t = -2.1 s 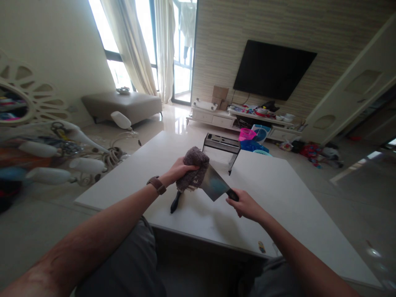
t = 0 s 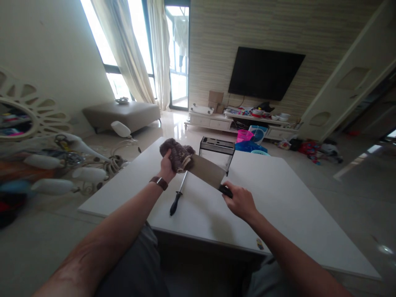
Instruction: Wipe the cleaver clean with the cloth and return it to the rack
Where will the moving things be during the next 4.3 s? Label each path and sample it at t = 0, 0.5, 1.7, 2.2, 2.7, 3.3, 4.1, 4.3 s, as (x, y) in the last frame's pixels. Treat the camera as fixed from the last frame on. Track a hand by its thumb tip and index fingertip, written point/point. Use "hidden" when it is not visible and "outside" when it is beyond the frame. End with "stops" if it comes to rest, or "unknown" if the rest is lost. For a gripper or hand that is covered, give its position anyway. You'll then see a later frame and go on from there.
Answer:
steel cleaver with black handle: (209, 172) (213, 169) (217, 165) (207, 171) (205, 170) (222, 153) (210, 165) (205, 168)
folded brown patterned cloth: (178, 154) (181, 161) (206, 171) (187, 161) (170, 152) (188, 159) hidden hidden
left hand: (172, 148)/(179, 147) (178, 152)/(186, 153) (201, 161)/(211, 163) unknown
right hand: (225, 195)/(222, 189) (231, 191)/(226, 186) (221, 189)/(220, 182) (213, 194)/(210, 184) (218, 195)/(215, 189) (224, 186)/(228, 178) (212, 197)/(209, 187) (212, 199)/(209, 188)

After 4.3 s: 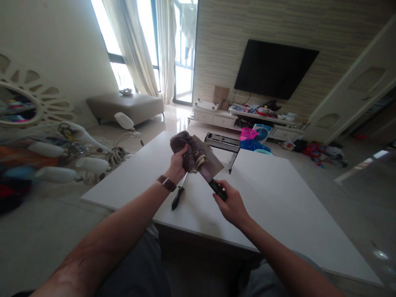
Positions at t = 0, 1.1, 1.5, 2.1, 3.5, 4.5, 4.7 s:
steel cleaver with black handle: (210, 164) (214, 166) (209, 169) (231, 160) (216, 168) (226, 184) (229, 185)
folded brown patterned cloth: hidden (199, 160) (189, 153) (176, 146) (208, 170) (215, 184) (216, 183)
right hand: (216, 196)/(214, 185) (213, 199)/(211, 187) (217, 201)/(213, 190) (238, 187)/(241, 188) (231, 187)/(223, 197) (225, 189)/(226, 183) (229, 186)/(231, 181)

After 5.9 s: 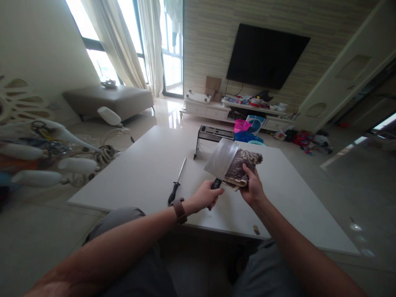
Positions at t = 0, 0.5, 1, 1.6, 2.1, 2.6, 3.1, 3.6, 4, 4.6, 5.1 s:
steel cleaver with black handle: (222, 161) (219, 157) (234, 156) (239, 151) (236, 148) (245, 152) (232, 171) (238, 151) (243, 149) (241, 149) (230, 152)
folded brown patterned cloth: (241, 167) (235, 167) (245, 175) (240, 170) (237, 170) (236, 174) (264, 161) (229, 174) (238, 172) (232, 172) (247, 168)
left hand: (226, 190)/(218, 194) (225, 191)/(220, 193) (227, 198)/(224, 199) (225, 197)/(224, 199) (228, 198)/(224, 200) (226, 202)/(225, 203) (227, 201)/(222, 200) (225, 200)/(222, 201) (224, 195)/(223, 195) (224, 197)/(221, 196) (223, 191)/(219, 192)
right hand: (242, 164)/(245, 159) (246, 166)/(244, 165) (241, 172)/(239, 172) (240, 164)/(238, 163) (238, 169)/(238, 165) (235, 171)/(236, 167) (262, 157)/(262, 156) (225, 175)/(228, 170) (235, 173)/(239, 165) (226, 176)/(232, 167) (239, 170)/(244, 162)

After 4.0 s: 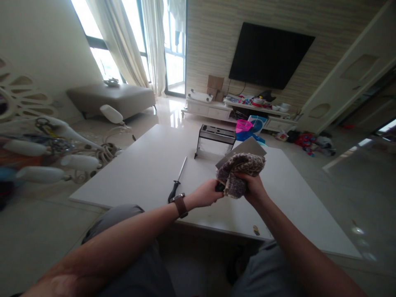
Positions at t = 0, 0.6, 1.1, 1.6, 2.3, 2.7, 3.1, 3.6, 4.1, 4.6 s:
steel cleaver with black handle: (244, 148) (243, 149) (231, 151) (234, 148) (243, 149) (226, 170) (218, 180) (216, 170) (213, 178) (211, 169)
folded brown patterned cloth: (239, 172) (233, 172) (248, 167) (233, 171) (235, 171) (270, 161) (250, 171) (257, 175) (242, 182) (239, 175)
left hand: (225, 194)/(223, 194) (224, 196)/(222, 195) (223, 191)/(219, 191) (221, 192)/(219, 191) (222, 198)/(220, 197) (205, 196)/(200, 193) (196, 200)/(191, 195) (189, 191)/(185, 188) (190, 194)/(187, 191) (190, 178)/(192, 177)
right hand: (236, 173)/(240, 165) (227, 175)/(233, 166) (240, 170)/(245, 162) (227, 175)/(232, 165) (232, 171)/(236, 166) (265, 160)/(266, 158) (249, 173)/(248, 167) (257, 179)/(254, 172) (243, 184)/(240, 175) (240, 175)/(240, 169)

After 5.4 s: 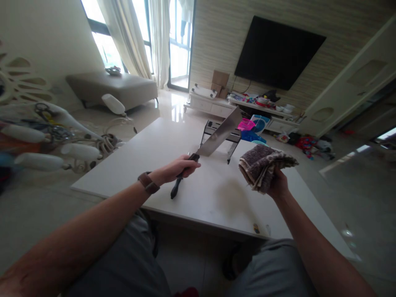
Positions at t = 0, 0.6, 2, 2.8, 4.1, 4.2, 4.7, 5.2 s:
steel cleaver with black handle: (218, 136) (235, 154) (235, 141) (241, 149) (235, 143) (238, 146) (239, 146) (241, 148)
folded brown patterned cloth: (264, 166) (243, 171) (250, 169) (245, 172) (243, 173) (243, 173) (240, 173) (240, 175)
left hand: (201, 166)/(191, 169) (225, 180)/(218, 184) (219, 164)/(210, 167) (226, 172)/(221, 175) (222, 167)/(213, 170) (224, 171)/(217, 174) (220, 177)/(220, 175) (219, 181)/(221, 178)
right hand: (273, 166)/(263, 160) (242, 167)/(241, 164) (255, 166)/(249, 163) (251, 166)/(245, 163) unknown

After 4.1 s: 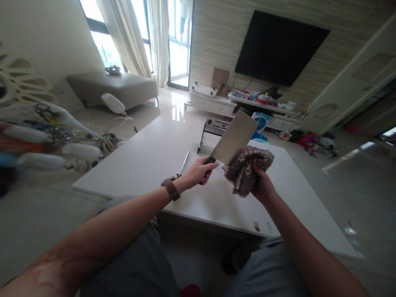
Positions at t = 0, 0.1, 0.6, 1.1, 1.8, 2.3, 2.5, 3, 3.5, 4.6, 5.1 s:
steel cleaver with black handle: (233, 140) (236, 143) (237, 144) (239, 145) (238, 145) (233, 159) (231, 168) (216, 182) (216, 177) (231, 150) (238, 146)
folded brown patterned cloth: (241, 170) (241, 171) (239, 171) (238, 172) (238, 171) (244, 170) (260, 166) (244, 176) (245, 173) (244, 167) (241, 169)
left hand: (219, 164)/(211, 168) (222, 169)/(215, 171) (218, 175)/(218, 173) (217, 179)/(219, 176) (217, 179)/(218, 175) (221, 182)/(216, 181) (221, 176)/(209, 178) (207, 182)/(194, 182) (207, 179)/(195, 178) (219, 167)/(207, 171) (217, 180)/(214, 177)

